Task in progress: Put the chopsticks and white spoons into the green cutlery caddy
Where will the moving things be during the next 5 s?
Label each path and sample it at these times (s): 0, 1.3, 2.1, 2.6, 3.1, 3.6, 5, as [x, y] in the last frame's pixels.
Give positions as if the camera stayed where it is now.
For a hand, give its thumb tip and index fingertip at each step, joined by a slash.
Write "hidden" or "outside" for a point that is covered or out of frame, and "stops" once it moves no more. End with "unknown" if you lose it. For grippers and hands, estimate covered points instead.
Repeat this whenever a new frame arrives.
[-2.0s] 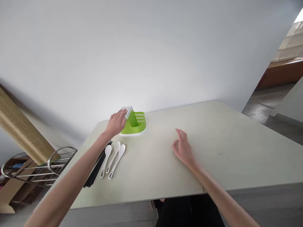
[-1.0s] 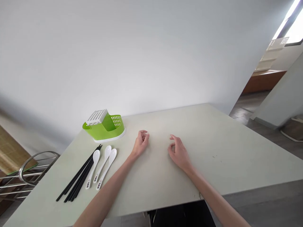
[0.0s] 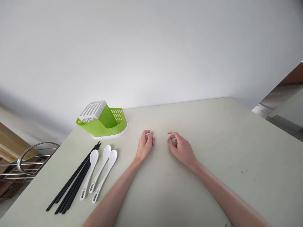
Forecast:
pair of black chopsticks: [73, 177] [73, 177] [73, 177] [73, 177] [80, 170] [82, 169] [153, 153]
pair of black chopsticks: [77, 180] [77, 180] [77, 180] [77, 180] [81, 172] [83, 170] [155, 154]
pair of black chopsticks: [80, 180] [80, 180] [80, 180] [80, 180] [83, 174] [84, 172] [156, 156]
left hand: [153, 131]/[153, 135] [155, 132]/[155, 136] [158, 136]/[158, 140] [129, 189]/[131, 188] [81, 187]/[71, 175] [75, 186]/[71, 184] [134, 183]/[142, 174]
right hand: [171, 141]/[168, 135] [172, 140]/[169, 135] [178, 137]/[175, 133] [179, 140]/[175, 136] [178, 142]/[175, 137] [177, 141]/[174, 137] [189, 141]/[188, 139]

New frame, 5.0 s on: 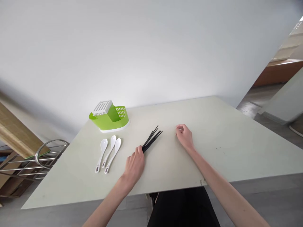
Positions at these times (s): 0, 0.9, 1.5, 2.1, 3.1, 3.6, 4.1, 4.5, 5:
bunch of three white spoons: [109, 153] [109, 153] [109, 153] [113, 146] [120, 140] [177, 138] [179, 138] [182, 140] [178, 146]
pair of black chopsticks: [150, 139] [150, 149] stops
pair of black chopsticks: [151, 140] [151, 150] stops
pair of black chopsticks: [152, 141] [153, 153] stops
left hand: [135, 158]/[141, 154] [148, 164]/[144, 153] [116, 157]/[98, 151] [116, 153]/[102, 149] [121, 150]/[119, 148] [174, 148]/[172, 147] [176, 147]/[175, 145] [179, 151]/[176, 145] [137, 121]/[131, 110]
right hand: [177, 128]/[177, 128] [183, 151]/[181, 144] [184, 150]/[183, 145] [184, 150]/[183, 145] [184, 150]/[182, 145] [209, 144]/[206, 142] [207, 143]/[203, 141] [207, 144]/[204, 142] [207, 145]/[204, 143]

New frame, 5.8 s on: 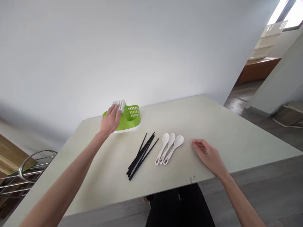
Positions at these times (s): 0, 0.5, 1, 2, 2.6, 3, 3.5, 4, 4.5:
green cutlery caddy: [124, 118] [151, 114] stops
pair of black chopsticks: [140, 153] [140, 153] [140, 153] [138, 150] [136, 150] [132, 148] [126, 143] [120, 127] [136, 141]
left hand: [120, 110]/[120, 105] [153, 106]/[150, 99] [140, 136]/[139, 135] [141, 148]/[137, 150] [139, 150]/[136, 149] [135, 147]/[134, 145] [125, 148]/[121, 154] [126, 130]/[125, 132] [139, 142]/[139, 144]
right hand: [195, 144]/[192, 144] [195, 143]/[192, 143] [195, 144]/[193, 143] [195, 145]/[195, 145] [195, 144]/[194, 145] [196, 145]/[194, 146] [196, 146]/[194, 146] [191, 145]/[189, 145] [157, 149]/[152, 144]

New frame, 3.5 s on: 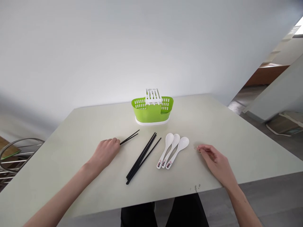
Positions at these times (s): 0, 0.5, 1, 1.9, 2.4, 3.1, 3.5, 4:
pair of black chopsticks: [123, 141] [120, 125] [138, 143] [141, 145] [115, 77] [140, 93] [140, 94] [142, 96]
left hand: [121, 146]/[117, 152] [126, 128]/[125, 129] [142, 144]/[140, 145] [141, 143]/[142, 145] [120, 77]/[117, 82] [143, 96]/[139, 95] [142, 96]/[140, 96] [143, 98]/[141, 97]
right hand: [201, 150]/[198, 150] [199, 150]/[194, 150] [163, 155]/[155, 146] [162, 159]/[155, 161] [196, 146]/[195, 141] [192, 147]/[189, 143] stops

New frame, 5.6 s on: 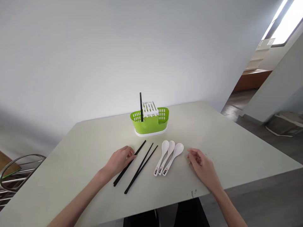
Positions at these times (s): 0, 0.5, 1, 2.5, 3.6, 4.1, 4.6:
pair of black chopsticks: [130, 162] [129, 147] [120, 97] [137, 107] stops
pair of black chopsticks: [140, 169] [140, 169] [140, 169] [140, 169] [132, 159] [133, 158] [134, 152]
left hand: [135, 155]/[133, 156] [126, 149]/[126, 152] [123, 96]/[120, 97] [137, 107]/[136, 108] [128, 162]/[129, 164] [128, 162]/[130, 165] [137, 154]/[140, 157]
right hand: [190, 154]/[188, 152] [190, 154]/[187, 153] [189, 154]/[186, 153] [188, 153]/[185, 153] [190, 154]/[188, 154] [190, 155]/[188, 154] [153, 178]/[150, 167]

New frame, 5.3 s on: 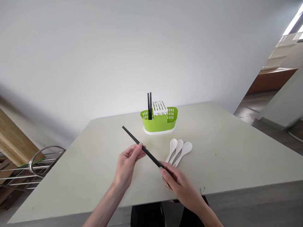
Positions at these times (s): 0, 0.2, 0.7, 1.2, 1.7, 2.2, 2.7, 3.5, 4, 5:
pair of black chopsticks: [144, 149] [123, 119] [142, 101] [145, 105] stops
left hand: [141, 144]/[144, 148] [123, 118]/[125, 119] [142, 101]/[140, 102] [145, 107]/[144, 108] [130, 112]/[131, 115] [132, 129]/[134, 134] [134, 130]/[135, 134] [135, 130]/[136, 135] [135, 130]/[136, 135] [136, 132]/[137, 137]
right hand: [162, 168]/[154, 164] [183, 158]/[178, 151] [195, 155]/[192, 154] [196, 154]/[191, 154] [195, 155]/[192, 155] [193, 152]/[197, 146] [211, 143]/[212, 91] [175, 137]/[187, 90] [176, 135]/[177, 123] [173, 140]/[178, 143]

